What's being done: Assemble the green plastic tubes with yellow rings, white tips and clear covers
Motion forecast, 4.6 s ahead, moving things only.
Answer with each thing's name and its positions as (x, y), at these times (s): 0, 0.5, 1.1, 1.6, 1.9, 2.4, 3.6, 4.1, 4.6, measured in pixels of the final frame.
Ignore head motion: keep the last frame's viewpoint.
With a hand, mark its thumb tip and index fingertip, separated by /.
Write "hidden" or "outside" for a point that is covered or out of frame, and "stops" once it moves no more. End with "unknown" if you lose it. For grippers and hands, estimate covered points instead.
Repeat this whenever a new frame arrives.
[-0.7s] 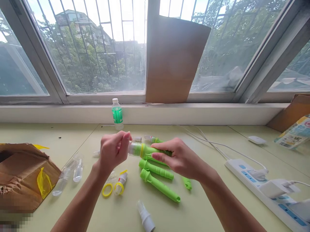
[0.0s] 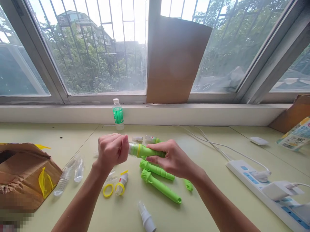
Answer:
green tube with clear cover: (144, 151) (146, 148) (145, 148) (149, 150) (150, 152) (151, 149) (159, 142) (155, 146) (156, 148)
white plastic tip: (138, 139) (138, 139) (138, 139) (138, 139) (138, 139) (138, 139) (138, 137) (134, 142) (131, 151)
left hand: (128, 137)/(122, 151) (133, 134)/(125, 151) (133, 134)/(127, 152) (140, 140)/(132, 154) (139, 142)/(133, 155) (142, 140)/(137, 157) (138, 138)/(136, 134) (132, 144)/(131, 141) (127, 154)/(127, 153)
right hand: (148, 157)/(146, 157) (154, 149)/(153, 149) (154, 143)/(151, 147) (157, 149)/(156, 153) (155, 154)/(157, 158) (158, 143)/(157, 147) (165, 147)/(166, 145) (160, 148)/(161, 148) (164, 145)/(164, 143)

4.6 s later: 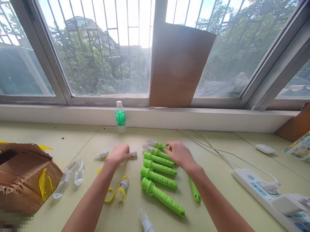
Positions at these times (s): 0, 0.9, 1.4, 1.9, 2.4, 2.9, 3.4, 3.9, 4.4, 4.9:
green plastic tube: (194, 187) (192, 176) (185, 165) (183, 168) (173, 152) (165, 156) (166, 154) (169, 153) (171, 152) (172, 152)
yellow plastic ring: (125, 177) (125, 177) (125, 177) (136, 162) (148, 145) (151, 147) (151, 141) (153, 143) stops
left hand: (129, 158)/(129, 157) (130, 162)/(131, 154) (133, 163)/(131, 163) (126, 171)/(128, 174) (147, 144)/(149, 145) (151, 143)/(151, 144) (151, 145)/(156, 143) (153, 146)/(154, 146) (159, 148)/(154, 147) (160, 148)/(154, 144)
right hand: (167, 150)/(166, 148) (187, 168)/(183, 159) (178, 154)/(175, 140) (173, 154)/(170, 148) (171, 157)/(160, 148) (165, 158)/(156, 146) (164, 156)/(155, 143) (166, 154)/(157, 142) (167, 154)/(158, 140) (169, 153)/(159, 140)

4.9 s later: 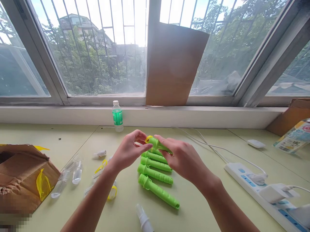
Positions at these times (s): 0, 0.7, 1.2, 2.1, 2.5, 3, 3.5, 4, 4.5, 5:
green plastic tube: (163, 147) (165, 146) (165, 146) (168, 146) (171, 153) (172, 153) (168, 148) (165, 145) stops
yellow plastic ring: (149, 139) (151, 138) (152, 136) (153, 135) (153, 137) (154, 135) (151, 133) stops
left hand: (154, 145)/(149, 141) (156, 143)/(152, 143) (160, 149)/(151, 141) (160, 148)/(151, 140) (159, 149)/(149, 143) (159, 150)/(150, 142) (158, 148)/(149, 138) (155, 144)/(147, 138) stops
right hand: (164, 149)/(154, 137) (165, 149)/(157, 136) (164, 149)/(157, 135) (162, 148)/(162, 151) (162, 151)/(163, 157) (161, 156)/(164, 154) (161, 151)/(162, 152) (162, 150)/(163, 153) (160, 156)/(162, 152) (163, 148)/(162, 152)

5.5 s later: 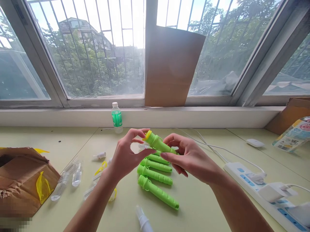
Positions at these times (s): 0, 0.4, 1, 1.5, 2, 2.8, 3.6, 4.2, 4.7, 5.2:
left hand: (154, 150)/(146, 139) (152, 147)/(145, 141) (150, 144)/(143, 137) (152, 146)/(144, 137) (151, 145)/(143, 140) (153, 149)/(146, 139) (152, 146)/(146, 138) stops
right hand: (161, 154)/(164, 151) (162, 149)/(161, 149) (160, 150)/(162, 146) (162, 146)/(162, 150) (161, 151)/(161, 150) (163, 155)/(164, 147) (160, 154)/(163, 151) (164, 145)/(163, 152) (161, 154)/(163, 147) (163, 147)/(160, 153)

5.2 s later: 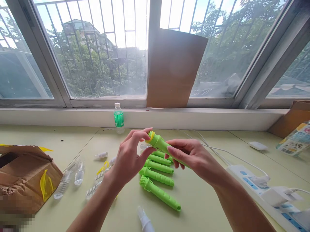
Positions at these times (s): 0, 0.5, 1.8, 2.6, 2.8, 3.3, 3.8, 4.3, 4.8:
right hand: (167, 148)/(163, 154) (165, 151)/(168, 152) (167, 148)/(167, 157) (165, 150)/(164, 154) (163, 150)/(162, 153) (165, 151)/(164, 150) (166, 146)/(164, 153) (164, 155)/(167, 152) (166, 148)/(166, 156)

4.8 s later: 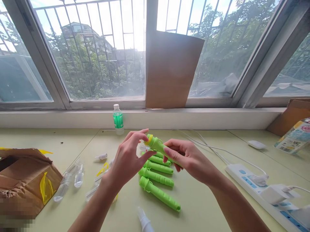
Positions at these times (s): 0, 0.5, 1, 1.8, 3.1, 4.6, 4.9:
right hand: (164, 148)/(164, 156) (162, 152)/(163, 154) (161, 153)/(162, 152) (166, 144)/(165, 154) (160, 157)/(163, 154) (162, 151)/(161, 155) (163, 148)/(163, 157)

